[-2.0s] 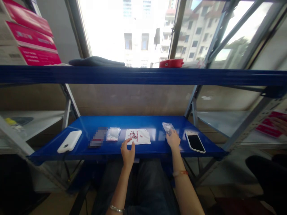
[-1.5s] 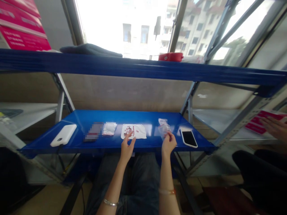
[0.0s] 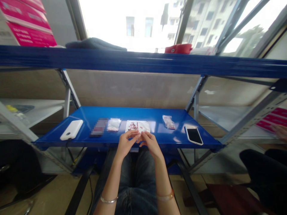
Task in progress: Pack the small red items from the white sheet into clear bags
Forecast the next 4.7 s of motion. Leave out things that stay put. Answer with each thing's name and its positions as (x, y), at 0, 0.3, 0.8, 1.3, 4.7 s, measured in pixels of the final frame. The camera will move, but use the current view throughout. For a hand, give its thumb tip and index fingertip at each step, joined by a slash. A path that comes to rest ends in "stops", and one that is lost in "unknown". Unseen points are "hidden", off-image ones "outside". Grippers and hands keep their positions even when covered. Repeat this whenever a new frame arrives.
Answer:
small clear zip bag: (139, 137) (139, 138) (136, 139) (132, 141) (147, 130)
left hand: (140, 136)/(139, 133) (139, 136)/(139, 134) (135, 133)/(136, 133) (130, 132)/(130, 132) (139, 131)/(140, 130)
right hand: (141, 132)/(139, 136) (140, 135)/(138, 138) (137, 134)/(134, 138) (134, 138)/(133, 144) (144, 132)/(153, 128)

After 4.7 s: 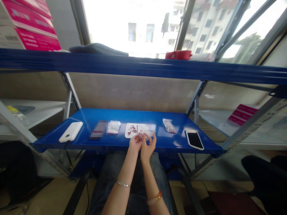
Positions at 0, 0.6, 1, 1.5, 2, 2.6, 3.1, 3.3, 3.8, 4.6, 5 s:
small clear zip bag: (147, 134) (161, 137) (161, 136) (161, 134) (152, 133) (135, 139) (143, 130) (145, 139) (139, 126) (139, 132) (140, 132)
left hand: (139, 135)/(140, 134) (150, 126)/(149, 131) (148, 130)/(147, 131) (148, 129)/(147, 128) (149, 129)/(146, 126) (130, 129)/(129, 129) (139, 136)/(139, 137) (140, 139)/(139, 140) (133, 131)/(132, 132) (135, 133)/(135, 134) (137, 134)/(136, 134)
right hand: (144, 135)/(153, 132) (159, 135)/(166, 138) (158, 135)/(166, 137) (157, 134)/(160, 134) (147, 137)/(151, 133) (140, 141)/(138, 142) (145, 135)/(144, 135) (147, 134)/(146, 134) (143, 137)/(142, 136) (146, 135)/(145, 137) (145, 135)/(144, 136)

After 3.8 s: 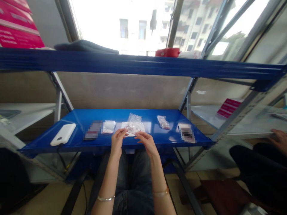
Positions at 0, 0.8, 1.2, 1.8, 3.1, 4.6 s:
small clear zip bag: (134, 125) (133, 130) (133, 130) (132, 131) (132, 130) (109, 125)
left hand: (127, 130)/(127, 131) (130, 132)/(130, 133) (131, 132)/(131, 133) (131, 133)/(132, 134) (132, 134)/(133, 135) (104, 129)/(106, 125)
right hand: (138, 134)/(136, 134) (141, 133)/(140, 134) (140, 133)/(139, 133) (137, 134)/(136, 135) (135, 134)/(133, 135) (111, 132)/(110, 128)

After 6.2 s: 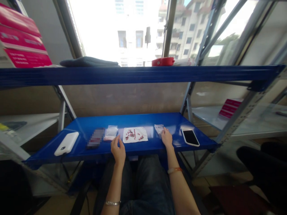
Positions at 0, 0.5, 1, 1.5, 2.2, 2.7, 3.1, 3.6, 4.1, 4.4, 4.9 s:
small clear zip bag: (160, 130) (143, 142) (138, 137) (135, 145) (132, 148) (134, 148) (133, 148) (132, 147) (132, 145) (136, 143) (137, 137)
left hand: (119, 139)/(120, 135) (143, 140)/(142, 135) (134, 137)/(134, 134) (137, 142)/(139, 138) (137, 142)/(137, 147) (138, 141)/(137, 148) (135, 141)/(134, 146) (130, 144)/(134, 143) (133, 142)/(134, 134) (134, 145)/(139, 141) unknown
right hand: (164, 131)/(164, 127) (148, 135)/(146, 133) (146, 137)/(150, 138) (138, 138)/(138, 142) (137, 140)/(137, 146) (135, 141)/(136, 147) (135, 140)/(135, 144) (134, 141)/(136, 146) (134, 138)/(135, 139) (136, 137)/(135, 138) (130, 140)/(139, 131)

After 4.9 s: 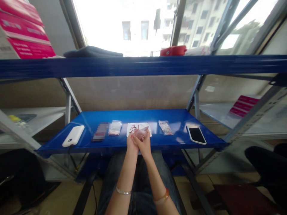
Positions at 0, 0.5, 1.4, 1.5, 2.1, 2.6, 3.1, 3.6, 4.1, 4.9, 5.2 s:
small clear zip bag: (142, 133) (144, 132) (155, 135) (155, 135) (154, 133) (146, 131) (137, 139) (139, 130) (140, 128) (140, 131) (139, 131)
right hand: (135, 135)/(144, 127) (138, 134)/(149, 127) (149, 133)/(160, 131) (148, 133)/(159, 132) (147, 133)/(158, 130) (141, 138)/(147, 129) (141, 139)/(139, 144) (143, 134)/(142, 135) (145, 133)/(145, 136) stops

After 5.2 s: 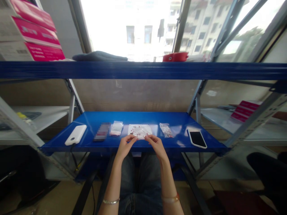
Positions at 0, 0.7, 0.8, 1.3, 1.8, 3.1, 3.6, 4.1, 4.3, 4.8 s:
small clear zip bag: (140, 133) (140, 132) (140, 132) (140, 132) (139, 131) (116, 128) stops
small clear zip bag: (166, 130) (166, 130) (166, 130) (166, 130) (166, 130) (166, 130) (166, 130) (165, 131) (164, 132) (153, 132)
left hand: (137, 137)/(138, 139) (138, 138)/(138, 140) (138, 139)/(139, 140) (139, 139)/(139, 139) (138, 137)/(139, 138) (113, 132)/(112, 130) (131, 127)/(128, 121) (165, 138)/(165, 131) (164, 134)/(157, 126) (149, 133)/(149, 129)
right hand: (146, 137)/(145, 139) (143, 139)/(142, 141) (143, 138)/(143, 141) (141, 139)/(141, 141) (141, 138)/(139, 140) (120, 136)/(117, 135) (159, 128)/(159, 124) (169, 139)/(167, 136) (167, 138)/(165, 137) (159, 132)/(156, 137)

